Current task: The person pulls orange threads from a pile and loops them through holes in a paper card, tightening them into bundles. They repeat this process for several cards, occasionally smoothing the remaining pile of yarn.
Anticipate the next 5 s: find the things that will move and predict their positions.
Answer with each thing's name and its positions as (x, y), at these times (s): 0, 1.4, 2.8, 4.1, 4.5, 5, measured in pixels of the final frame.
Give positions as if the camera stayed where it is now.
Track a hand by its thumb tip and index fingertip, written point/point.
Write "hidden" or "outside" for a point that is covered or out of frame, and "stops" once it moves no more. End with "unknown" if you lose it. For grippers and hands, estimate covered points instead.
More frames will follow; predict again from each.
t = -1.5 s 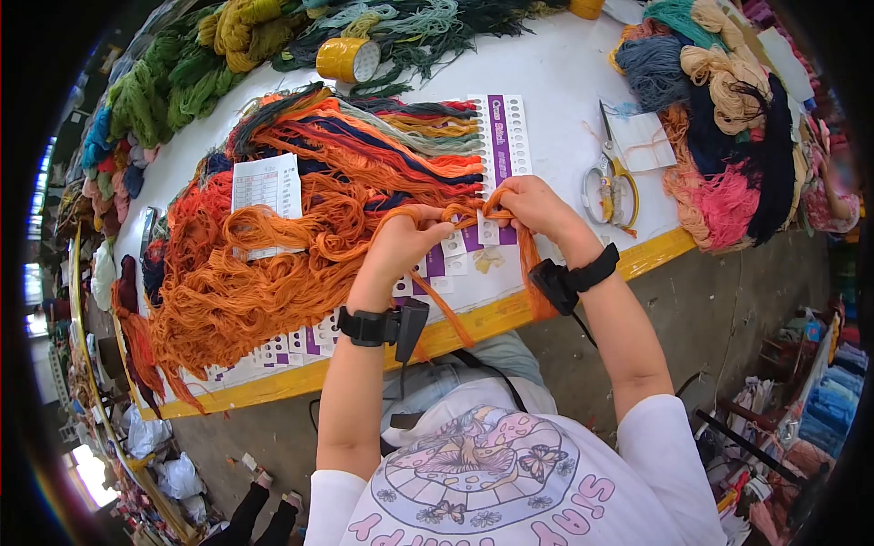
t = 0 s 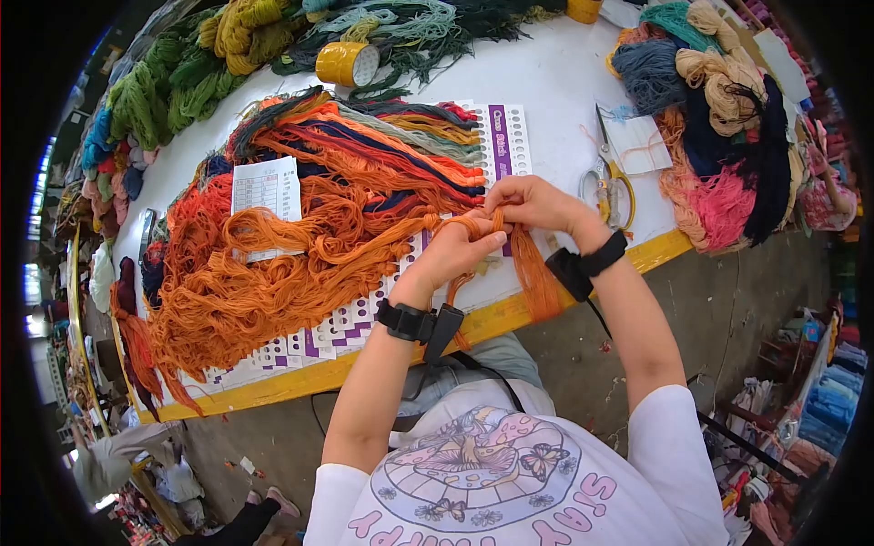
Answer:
white and purple thread card: (505, 161) (507, 167) (483, 157) (502, 172) stops
thick orange thread bundle: (494, 222) (457, 219) (419, 228) (427, 211) stops
thin orange thread strand: (453, 289) (386, 254) (352, 228) (214, 409) (222, 420) (218, 467)
left hand: (497, 228)/(502, 238) (458, 229)/(460, 214) (389, 226)/(391, 227) (183, 424)/(190, 382) (225, 436)/(224, 414) (172, 492)/(179, 489)
right hand: (502, 217)/(493, 211) (491, 226)/(493, 214) (473, 244)/(472, 189) (218, 392)/(204, 341) (224, 428)/(199, 391) (253, 445)/(267, 444)

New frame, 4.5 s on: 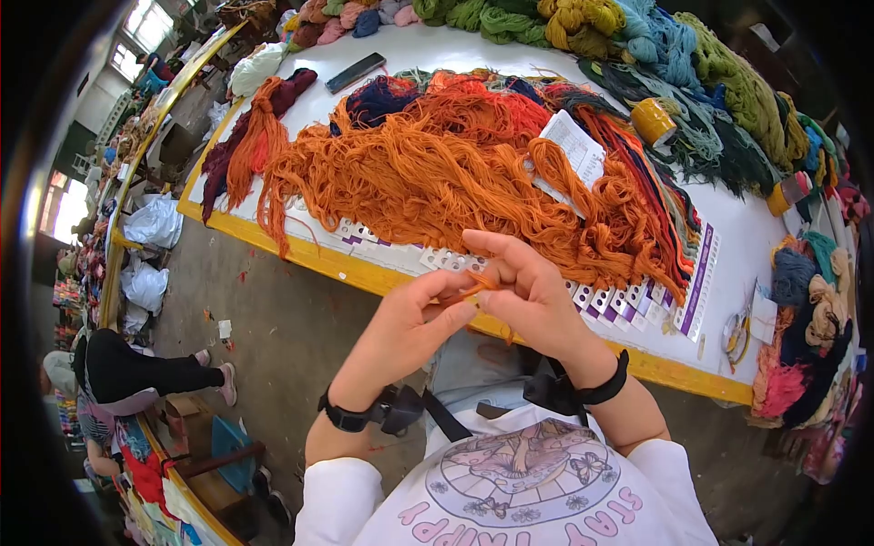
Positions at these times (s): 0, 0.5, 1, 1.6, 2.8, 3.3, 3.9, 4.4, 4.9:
thin orange thread strand: (478, 284) (358, 326) (154, 265) (258, 106) hidden hidden hidden hidden hidden
large pile of orange yarn: (423, 184) (423, 184) (423, 184) (423, 184) (456, 198) (444, 189) (444, 189) (444, 189) (420, 176)
left hand: (467, 302)/(471, 280) (230, 301)/(245, 306) (77, 205)/(81, 201) (288, 91)/(278, 86) (511, 327)/(518, 286) (468, 295)/(453, 265) (417, 275)/(408, 256) (398, 265)/(386, 242) (354, 235)/(344, 227)
right hand: (482, 295)/(472, 236) (438, 335)/(444, 344) (455, 286)/(458, 284) (456, 283)/(456, 278) (564, 228)/(565, 195) (467, 256)/(460, 245) (431, 262)/(425, 257) (403, 238)/(396, 223) (405, 176)/(403, 139)

